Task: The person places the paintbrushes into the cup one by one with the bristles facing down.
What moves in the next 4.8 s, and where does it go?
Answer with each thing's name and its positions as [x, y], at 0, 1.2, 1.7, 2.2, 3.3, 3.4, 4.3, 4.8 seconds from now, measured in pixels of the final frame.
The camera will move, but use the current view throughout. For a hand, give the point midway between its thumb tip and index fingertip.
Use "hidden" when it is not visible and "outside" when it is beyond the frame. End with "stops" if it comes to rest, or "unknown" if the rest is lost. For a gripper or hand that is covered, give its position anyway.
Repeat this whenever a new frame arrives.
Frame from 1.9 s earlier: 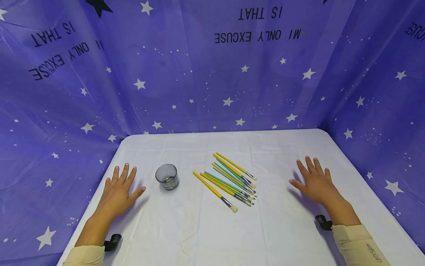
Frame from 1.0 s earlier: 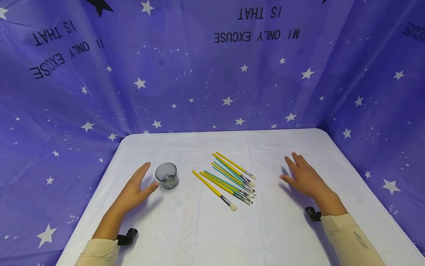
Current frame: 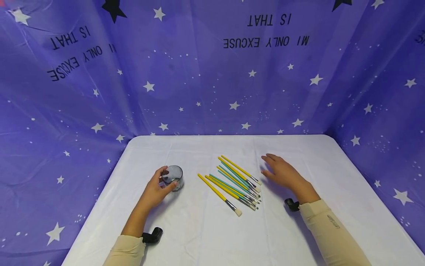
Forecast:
thin yellow paintbrush: [241, 170] [241, 170] [241, 170] [240, 169] [238, 162] [237, 162] [220, 161] [207, 161]
right hand: [263, 165] [235, 157] [226, 157] [224, 158] [222, 151] [221, 150] [210, 142] [202, 135]

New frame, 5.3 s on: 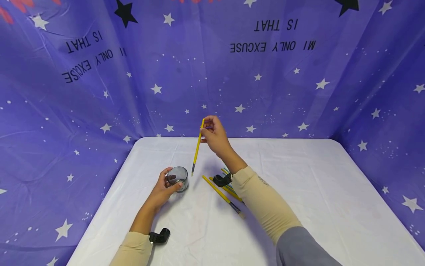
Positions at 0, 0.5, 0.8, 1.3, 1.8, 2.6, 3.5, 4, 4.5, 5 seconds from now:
thin yellow paintbrush: [198, 148] [186, 156] [181, 162] stops
right hand: [201, 125] [189, 133] [182, 141] [179, 146] [183, 154] [215, 155] [225, 162] stops

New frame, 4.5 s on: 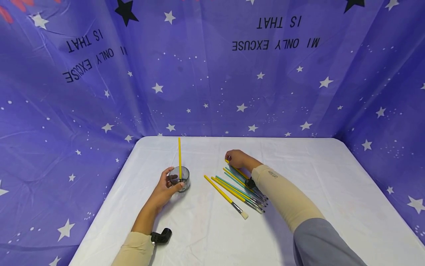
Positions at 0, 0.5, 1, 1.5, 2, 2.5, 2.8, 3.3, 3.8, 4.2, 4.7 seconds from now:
thick yellow paintbrush: [245, 177] [245, 175] [240, 169] [229, 164] [215, 158] [204, 153] [197, 150] [189, 150] [185, 159] [182, 160] [180, 160]
right hand: [228, 163] [229, 160] [223, 153] [216, 144] [210, 134] [202, 126] [197, 122] [191, 123] [185, 136] [182, 139] [185, 155]

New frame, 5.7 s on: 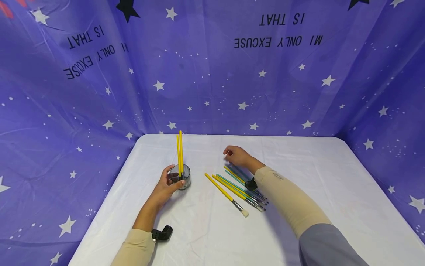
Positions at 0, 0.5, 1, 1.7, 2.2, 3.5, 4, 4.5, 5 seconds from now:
teal paintbrush: [248, 179] [248, 179] [249, 179] [247, 175] [242, 167] [197, 151] [188, 149] [186, 148] [185, 158]
right hand: [225, 157] [231, 163] [231, 165] [231, 161] [223, 151] [193, 122] [189, 122] [189, 123] [184, 135]

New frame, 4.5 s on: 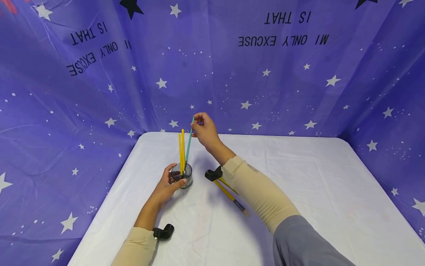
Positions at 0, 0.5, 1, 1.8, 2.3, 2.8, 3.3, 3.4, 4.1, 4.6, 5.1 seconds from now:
teal paintbrush: [189, 147] [187, 157] stops
teal paintbrush: [248, 182] [248, 182] [248, 182] [248, 182] [248, 182] [248, 182] [248, 182] [248, 181] [240, 170] [224, 163] [207, 153]
right hand: [191, 122] [186, 134] [183, 143] [210, 161] [229, 163] [230, 167] [231, 168] [231, 167] [224, 153] [214, 140] [205, 127]

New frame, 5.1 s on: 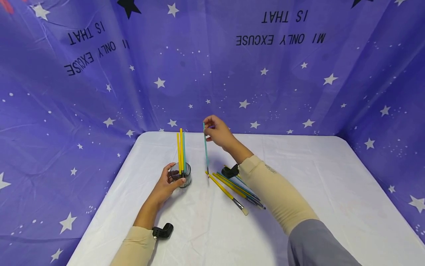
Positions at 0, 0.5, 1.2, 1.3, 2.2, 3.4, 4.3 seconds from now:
teal paintbrush: [206, 152] [193, 146] [187, 156] stops
right hand: [203, 126] [196, 119] [186, 136] [185, 137] [197, 160] [226, 167] [225, 159]

